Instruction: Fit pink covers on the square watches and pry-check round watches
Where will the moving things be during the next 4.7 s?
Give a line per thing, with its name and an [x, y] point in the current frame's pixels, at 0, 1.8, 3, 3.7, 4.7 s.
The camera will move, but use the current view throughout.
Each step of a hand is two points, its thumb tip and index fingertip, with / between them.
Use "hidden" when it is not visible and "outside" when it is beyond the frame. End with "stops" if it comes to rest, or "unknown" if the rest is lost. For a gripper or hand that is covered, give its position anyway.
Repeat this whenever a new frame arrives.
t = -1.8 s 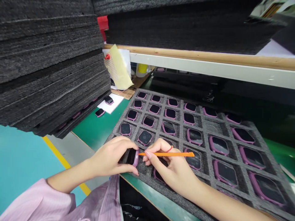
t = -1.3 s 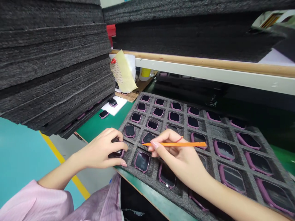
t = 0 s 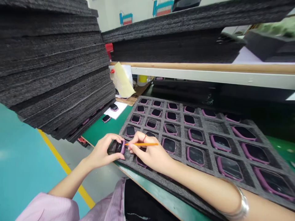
orange pry stick: [142, 144] hidden [289, 195] stops
grey foam watch tray: [198, 142] [189, 153] [179, 127] [184, 125] [184, 125]
pink square watch: [119, 147] [127, 118] stops
pink square watch: hidden [237, 199] [237, 199] [187, 138] [214, 143]
pink square watch: hidden [194, 178] [194, 178] [180, 139] [204, 140]
pink square watch: hidden [167, 166] [167, 166] [160, 131] [190, 134]
pink square watch: hidden [142, 156] hidden [157, 125] [179, 132]
left hand: [126, 156]/[120, 143] [120, 147]/[119, 133] [155, 122]/[153, 124] [166, 129]/[161, 125] [210, 121]/[206, 134]
right hand: [130, 144]/[133, 149] outside [268, 157]/[246, 147] [189, 143]/[180, 131] [208, 150]/[224, 124]

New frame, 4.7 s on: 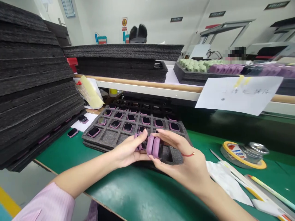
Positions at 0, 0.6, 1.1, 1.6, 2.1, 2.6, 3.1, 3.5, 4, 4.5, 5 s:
pink square watch: [156, 147] [164, 159] [165, 161] [161, 167] [160, 167] [160, 168] [155, 167] [155, 165] [158, 162] [159, 163] [162, 160]
pink square watch: [150, 145] [158, 157] [159, 159] [155, 163] [154, 166] [153, 166] [149, 164] [148, 162] [152, 161] [154, 162] [156, 158]
pink square watch: [142, 142] [152, 156] [153, 157] [148, 160] [147, 165] [147, 166] [142, 162] [142, 161] [146, 160] [148, 163] [150, 156]
pink square watch: [137, 141] [146, 155] [146, 156] [142, 158] [140, 166] [140, 167] [135, 163] [135, 161] [139, 161] [142, 166] [143, 155]
left hand: [150, 129]/[153, 139] [150, 140]/[158, 149] [163, 173]/[164, 154] [161, 182]/[164, 162] [160, 179]/[161, 157] [159, 179]/[160, 158] [157, 177]/[157, 157] [158, 177]/[160, 157] [154, 167]/[157, 153] [157, 168]/[163, 158] [160, 175]/[160, 150]
right hand: [153, 154]/[157, 131] [143, 161]/[152, 131] [142, 165]/[153, 130] [141, 164]/[150, 133] [138, 176]/[138, 145] [138, 175]/[138, 145] [151, 153]/[137, 143] [158, 143]/[137, 144] [152, 145]/[140, 138] [138, 170]/[139, 134] [139, 165]/[146, 134]

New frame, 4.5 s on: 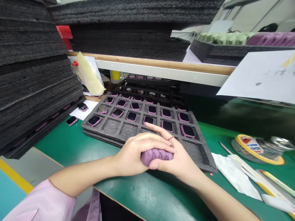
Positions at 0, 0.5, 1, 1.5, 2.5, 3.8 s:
pink square watch: [168, 157] [173, 153] [174, 155] [172, 158] [165, 157] [161, 158]
pink square watch: [162, 155] [165, 150] [166, 152] [164, 155] [157, 155] [153, 152]
pink square watch: [154, 155] [158, 148] [159, 150] [156, 150] [149, 155] [147, 149]
pink square watch: [147, 158] [149, 146] [151, 147] [149, 147] [141, 155] [142, 147]
left hand: [168, 164]/[176, 153] [172, 172]/[171, 143] [169, 165]/[167, 144] [166, 158]/[163, 143] [170, 174]/[165, 146] [170, 164]/[166, 143]
right hand: [145, 165]/[145, 124] [145, 159]/[156, 124] [148, 157]/[165, 118] [147, 158]/[154, 130] [186, 142]/[173, 116] [146, 157]/[153, 125]

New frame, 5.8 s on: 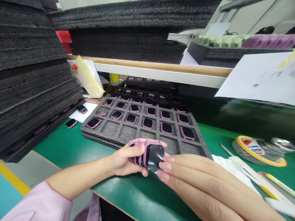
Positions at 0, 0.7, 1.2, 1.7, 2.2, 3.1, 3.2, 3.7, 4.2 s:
pink square watch: [155, 157] [157, 156] [170, 140] [168, 144] hidden hidden hidden [166, 143] [166, 143]
pink square watch: [144, 155] [143, 154] [151, 151] [150, 150] [151, 151] [151, 155] stops
pink square watch: [133, 153] [133, 151] [133, 149] [134, 150] [136, 156] [134, 158] stops
left hand: [144, 145]/[163, 146] [147, 142]/[157, 143] [148, 142]/[157, 139] [148, 138]/[158, 143] [147, 133]/[158, 152] [145, 138]/[163, 150] [144, 137]/[164, 150] [147, 137]/[163, 150] [147, 137]/[160, 150]

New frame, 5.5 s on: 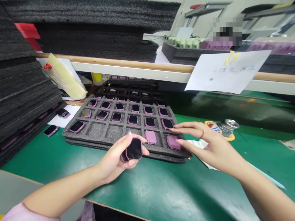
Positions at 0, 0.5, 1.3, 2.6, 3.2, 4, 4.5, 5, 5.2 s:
pink square watch: [134, 149] [132, 149] [134, 151] [134, 152] [131, 132] stops
pink square watch: [124, 155] [123, 156] [123, 157] [122, 156] [136, 159] [134, 147] [135, 150] stops
left hand: [135, 132]/[145, 142] [128, 129]/[138, 150] [125, 131]/[146, 147] [129, 130]/[140, 147] [151, 157]/[149, 166] [131, 129]/[143, 146] [131, 130]/[146, 145] [130, 131]/[145, 145] [131, 130]/[143, 145]
right hand: [176, 141]/[172, 132] [132, 156]/[136, 156] [130, 162]/[133, 139] [133, 158]/[133, 140] [133, 136]/[133, 125] [136, 150]/[138, 153] [163, 127]/[167, 123] [155, 145]/[151, 141] [165, 161]/[140, 158]

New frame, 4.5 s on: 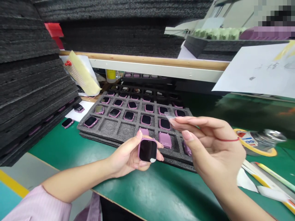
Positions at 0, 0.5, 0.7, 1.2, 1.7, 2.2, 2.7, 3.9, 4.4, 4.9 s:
pink square watch: [148, 150] [148, 151] [148, 150] [149, 156] [147, 153] [136, 124] [126, 131] stops
stack of pink square watches: hidden hidden hidden hidden hidden hidden hidden [185, 124] [156, 142] [158, 148]
left hand: [146, 130]/[161, 147] [146, 130]/[160, 147] [147, 130]/[158, 147] [148, 136]/[154, 154] [147, 129]/[157, 151] [164, 159]/[156, 168] [120, 133]/[121, 137] [134, 126]/[124, 129] [148, 118]/[163, 134] [152, 131]/[160, 135]
right hand: [185, 129]/[191, 126] [172, 149]/[170, 144] [185, 169]/[156, 160] [142, 168]/[145, 143] [144, 160]/[144, 139] [133, 130]/[134, 121] [147, 121]/[143, 117] [189, 131]/[179, 121] [157, 147]/[152, 129] [144, 154]/[154, 121]

